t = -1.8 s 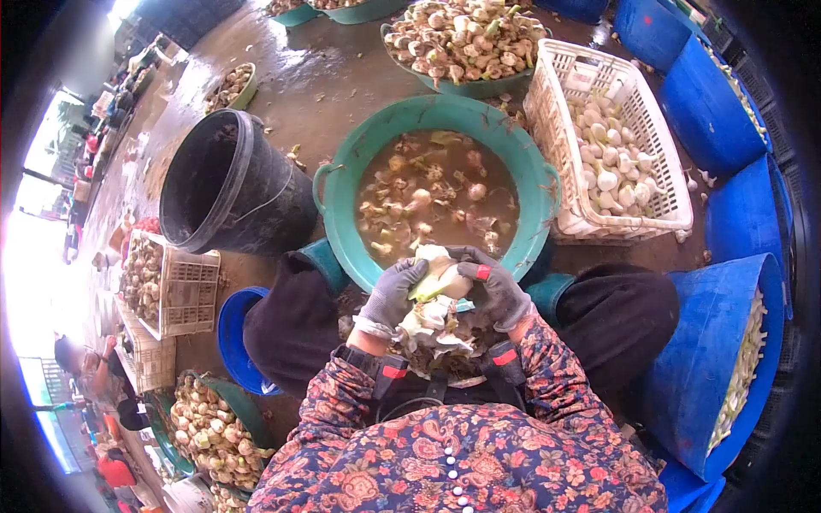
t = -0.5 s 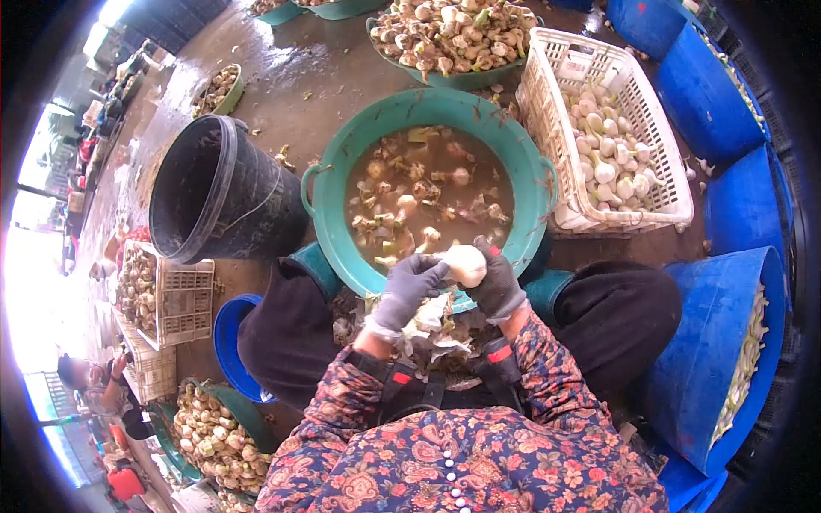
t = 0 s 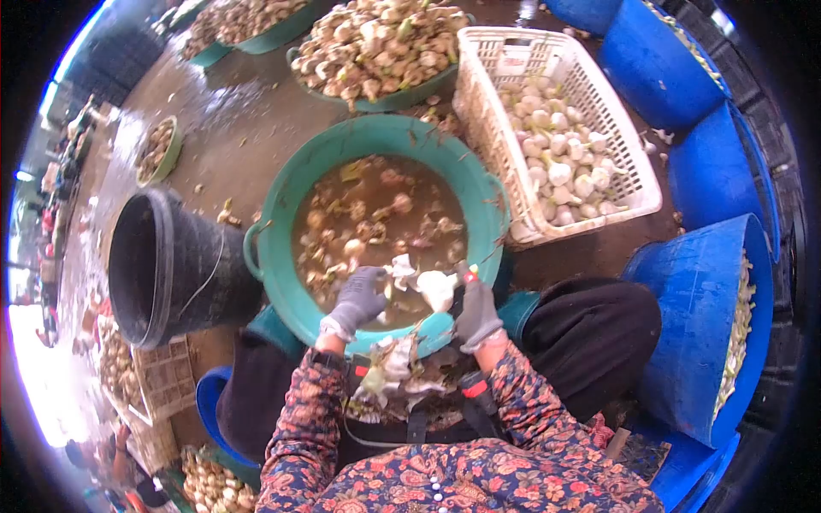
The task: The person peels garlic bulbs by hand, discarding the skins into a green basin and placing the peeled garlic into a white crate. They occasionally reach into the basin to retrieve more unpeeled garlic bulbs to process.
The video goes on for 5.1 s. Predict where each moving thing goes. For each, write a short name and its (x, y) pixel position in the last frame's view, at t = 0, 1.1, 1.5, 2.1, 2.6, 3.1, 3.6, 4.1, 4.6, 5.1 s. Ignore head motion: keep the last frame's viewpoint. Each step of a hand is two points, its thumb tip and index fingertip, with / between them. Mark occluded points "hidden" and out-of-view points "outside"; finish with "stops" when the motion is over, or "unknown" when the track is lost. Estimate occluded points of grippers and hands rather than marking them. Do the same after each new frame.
small knife with red handle: (472, 271) (436, 321) (434, 328) (423, 316) (403, 356) hidden hidden hidden (565, 240) (433, 288)
garlic bulb: hidden (405, 319) (394, 332) (395, 328) (380, 328) (428, 308) (412, 332) (410, 313) (566, 171) hidden
garlic bulb: hidden (359, 286) (359, 286) (359, 286) (359, 286) (359, 286) (359, 286) (359, 286) (372, 265) (397, 285)
left hand: (389, 298)/(383, 274) (414, 331)/(407, 296) (406, 350)/(395, 315) (401, 336)/(395, 322) (362, 321)/(377, 319) (312, 421)/(328, 412) (404, 342)/(404, 336) (403, 343)/(388, 324) (372, 288)/(377, 263) (413, 296)/(406, 280)
right hand: (452, 285)/(452, 279) (418, 313)/(427, 310) (413, 316)/(419, 327) (407, 305)/(409, 318) (393, 343)/(389, 330) (442, 288)/(430, 301) (416, 305)/(400, 318) (424, 307)/(405, 319) (571, 221)/(510, 212) (422, 272)/(429, 290)

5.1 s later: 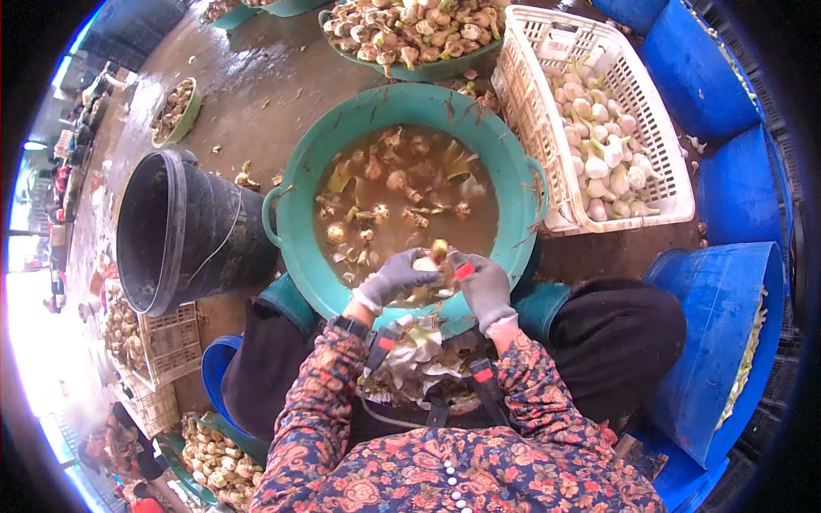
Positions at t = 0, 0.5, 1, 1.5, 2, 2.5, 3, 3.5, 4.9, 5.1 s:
small knife with red handle: (463, 271) (458, 291) (472, 288) (464, 279) (452, 299) (461, 299) (483, 313) (460, 312) (462, 304) (452, 308)
garlic bulb: (427, 264) (420, 291) (442, 293) (420, 300) (428, 304) (428, 321) (432, 327) (422, 323) (424, 310) (418, 311)
left hand: (441, 277)/(434, 259) (441, 299)/(421, 268) (400, 279)/(410, 276) (412, 304)/(416, 281) (420, 304)/(411, 303) (420, 314)/(417, 298) (382, 309)/(369, 292) (403, 317)/(405, 300) (407, 309)/(409, 312) (398, 309)/(404, 315)
right hand: (455, 253)/(459, 272) (445, 274)/(442, 287) (456, 281)/(448, 291) (455, 271)/(457, 277) (441, 285)/(426, 288) (444, 306)/(421, 300) (465, 322)/(423, 294) (441, 298)/(411, 305) (452, 287)/(418, 290) (440, 295)/(414, 293)

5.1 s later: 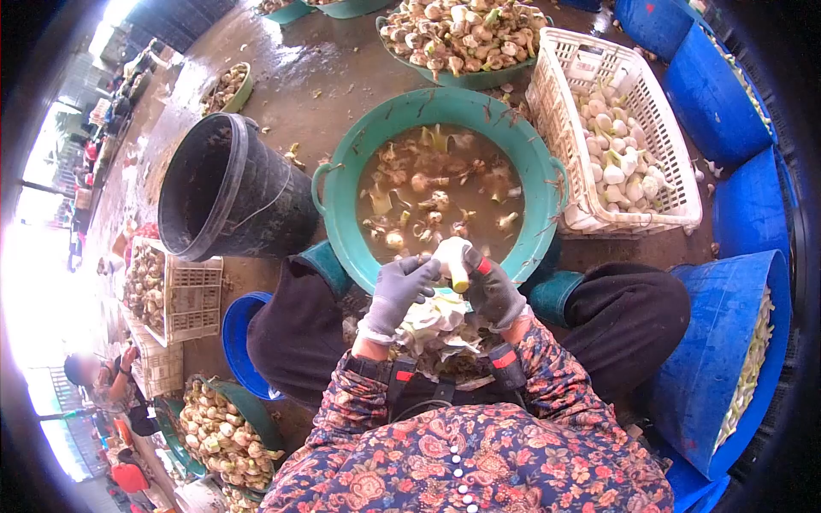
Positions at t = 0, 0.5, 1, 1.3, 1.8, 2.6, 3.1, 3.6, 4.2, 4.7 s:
small knife with red handle: (481, 264) (487, 260) (492, 256) (496, 254) (505, 250) (479, 278) (488, 272) (489, 269) (472, 276) (459, 295)
garlic bulb: (453, 258) (473, 249) (473, 249) (461, 252) (479, 245) hidden hidden hidden hidden hidden
garlic bulb: hidden hidden hidden hidden (434, 233) (457, 288) (452, 285) (453, 279) (450, 285) (445, 284)
left hand: (433, 263)/(436, 272) (433, 293)/(417, 299) (425, 304)/(414, 299) (411, 251)/(397, 239) (422, 218)/(438, 228) (473, 308)/(459, 270) (465, 301)/(449, 276) (461, 300)/(456, 271) (448, 289)/(447, 283) (415, 267)/(433, 265)
right hand: (471, 250)/(448, 250) (497, 239)/(467, 244) (496, 237)/(463, 245) (471, 257)/(454, 250) (489, 243)/(472, 238) (465, 266)/(472, 274) (480, 253)/(468, 277) (479, 253)/(465, 272) (460, 268)/(460, 274) (444, 288)/(449, 273)

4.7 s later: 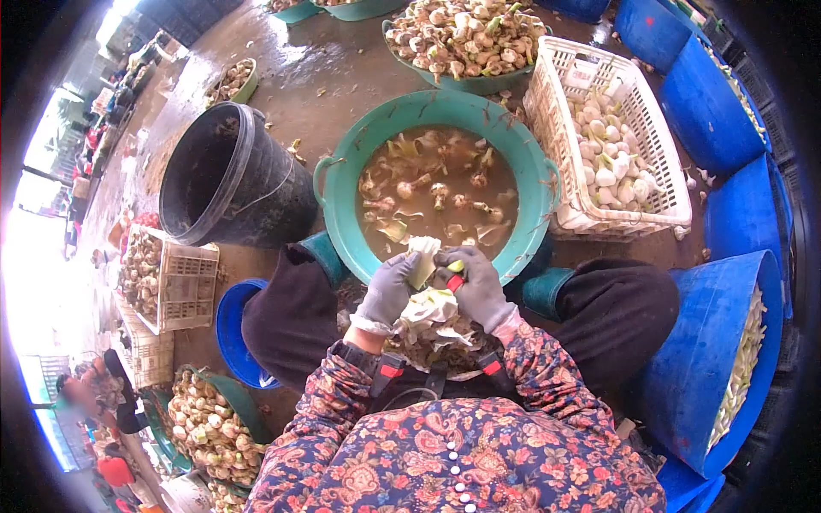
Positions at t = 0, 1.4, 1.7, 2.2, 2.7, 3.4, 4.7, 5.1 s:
small knife with red handle: (454, 282) (520, 228) (520, 227) (530, 229) (492, 247) (486, 254) (474, 259) (524, 243)
garlic bulb: hidden hidden hidden (494, 255) (468, 253) (452, 248) (446, 263) (475, 248)
left hand: (413, 253)/(430, 252) (433, 248)/(427, 256) (432, 237)/(411, 222) (503, 241)/(498, 253) (475, 263)/(459, 240) (466, 266)/(458, 246) (416, 256)/(423, 258) (402, 288)/(403, 295)
right hand: (440, 274)/(445, 260) (515, 215)/(502, 223) (512, 214)/(501, 221) (526, 211)/(520, 216) (481, 231)/(481, 251) (478, 235)/(462, 256) (464, 254)/(459, 260) (486, 239)/(483, 253)

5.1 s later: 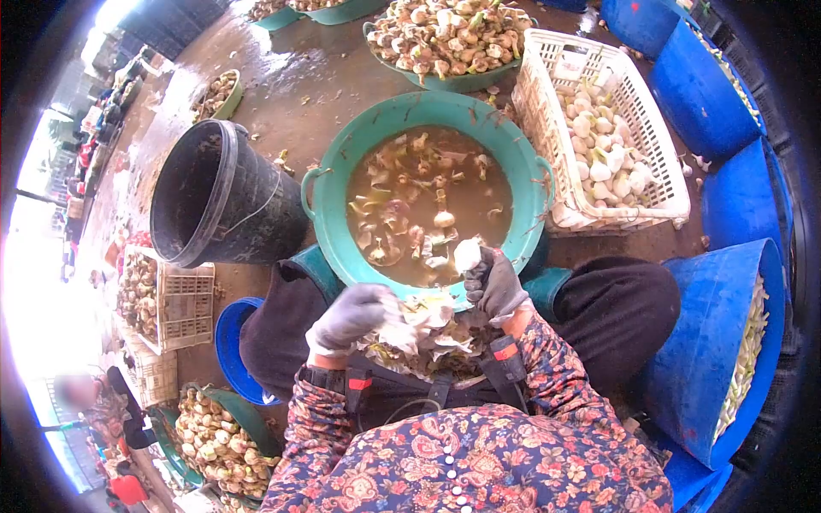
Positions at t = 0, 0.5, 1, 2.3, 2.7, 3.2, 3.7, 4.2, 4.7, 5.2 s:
small knife with red handle: (517, 251) (592, 223) (471, 252) (474, 275) (480, 256) (508, 240) (548, 221) (491, 240) (481, 247) (485, 245)
garlic bulb: (468, 256) (623, 117) hidden hidden hidden hidden hidden hidden hidden hidden
garlic bulb: hidden hidden (451, 254) (439, 270) (443, 264) (477, 247) hidden hidden hidden hidden
garlic bulb: (444, 219) (444, 219) (444, 219) (444, 219) (444, 219) (444, 219) (444, 219) (476, 158) (481, 213) (489, 211)
left hand: (394, 307)/(396, 313) (428, 251)/(421, 224) (455, 251)/(456, 254) (426, 267)/(435, 259) (410, 252)/(422, 250) (419, 298)/(409, 291) (477, 212)/(465, 192) (469, 208)/(463, 202) (468, 271)/(453, 230) (451, 249)/(451, 239)
right hand: (479, 247)/(476, 262) (579, 195)/(546, 187) (462, 238)/(462, 256) (458, 268)/(446, 256) (472, 240)/(464, 251) (509, 226)/(491, 244) (550, 204)/(524, 211) (485, 222)/(475, 240) (472, 230)/(470, 255) (481, 230)/(462, 246)

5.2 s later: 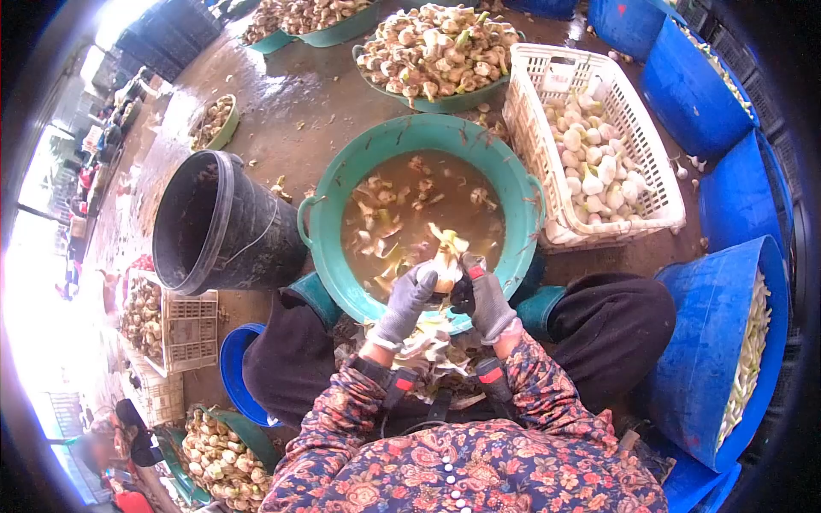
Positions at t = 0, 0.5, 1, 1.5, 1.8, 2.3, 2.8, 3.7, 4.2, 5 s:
small knife with red handle: (475, 271) (456, 291) (448, 305) (468, 276) (495, 260) (488, 267) (552, 237) (471, 273) (473, 272) (461, 282)
garlic bulb: (445, 267) (438, 285) (432, 287) (434, 287) (466, 269) (457, 263) (599, 135) hidden hidden hidden
garlic bulb: hidden hidden hidden hidden hidden hidden hidden (447, 266) (446, 278) (431, 281)
left hand: (440, 277)/(442, 265) (437, 297)/(429, 281) (420, 284)/(428, 277) (407, 296)/(416, 290) (416, 355)/(397, 357) (430, 288)/(415, 288) (424, 218)/(403, 208) (453, 284)/(442, 255) (445, 287)/(432, 251) (406, 272)/(419, 272)
right hand: (470, 256)/(453, 272) (443, 279)/(453, 281) (447, 296)/(434, 278) (456, 265)/(448, 273) (490, 248)/(482, 268) (484, 252)/(470, 262) (553, 213)/(513, 214) (462, 256)/(463, 277) (462, 259)/(459, 277) (452, 271)/(451, 268)

